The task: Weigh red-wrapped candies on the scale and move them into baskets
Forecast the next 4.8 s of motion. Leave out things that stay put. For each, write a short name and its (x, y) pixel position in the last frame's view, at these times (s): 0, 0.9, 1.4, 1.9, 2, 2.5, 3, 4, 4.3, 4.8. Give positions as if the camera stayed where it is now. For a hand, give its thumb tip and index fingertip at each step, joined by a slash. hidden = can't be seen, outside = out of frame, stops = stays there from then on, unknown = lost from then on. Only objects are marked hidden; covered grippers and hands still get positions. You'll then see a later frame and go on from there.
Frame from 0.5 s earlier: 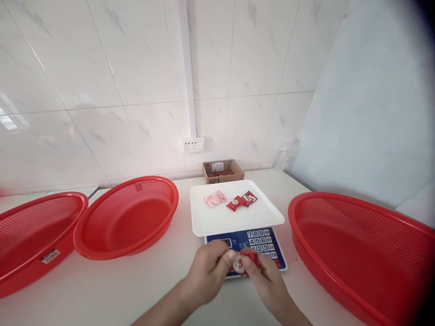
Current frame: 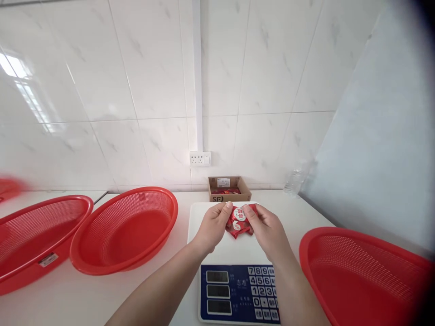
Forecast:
red candy packet with round white label: (240, 215) (222, 211) (219, 244) stops
red candy packet with round white label: (236, 228) (236, 228) (232, 224) (228, 217) (230, 219) (230, 226) (224, 223) (233, 244) stops
dark red candy packet with black characters: (247, 223) (247, 223) (247, 223) (247, 223) (247, 223) (247, 223) (246, 225) (221, 220) (218, 221) (227, 226)
left hand: (233, 202)/(234, 220) (214, 209)/(210, 224) (218, 226)/(217, 227) (226, 220)/(226, 231) (228, 223)/(227, 233) (224, 223)/(223, 240) (218, 219)/(216, 237) (233, 233)/(224, 219) (227, 230)/(220, 220) (223, 223)/(225, 224)
right hand: (244, 206)/(244, 220) (244, 224)/(237, 215) (240, 226)/(231, 224) (234, 225)/(230, 209) (237, 220)/(233, 207) (232, 219)/(245, 236) (241, 217)/(242, 221) (229, 221)/(220, 213) (230, 222)/(217, 216) (231, 220)/(234, 233)

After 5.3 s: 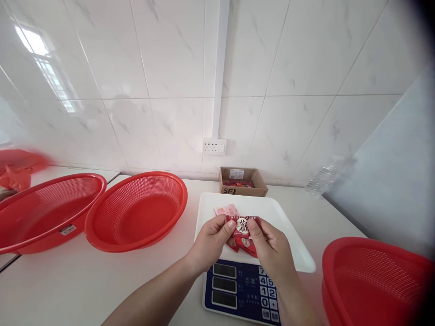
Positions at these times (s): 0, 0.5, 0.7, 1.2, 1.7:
right hand: (247, 219)/(247, 236) (251, 220)/(245, 236) (252, 216)/(249, 229) stops

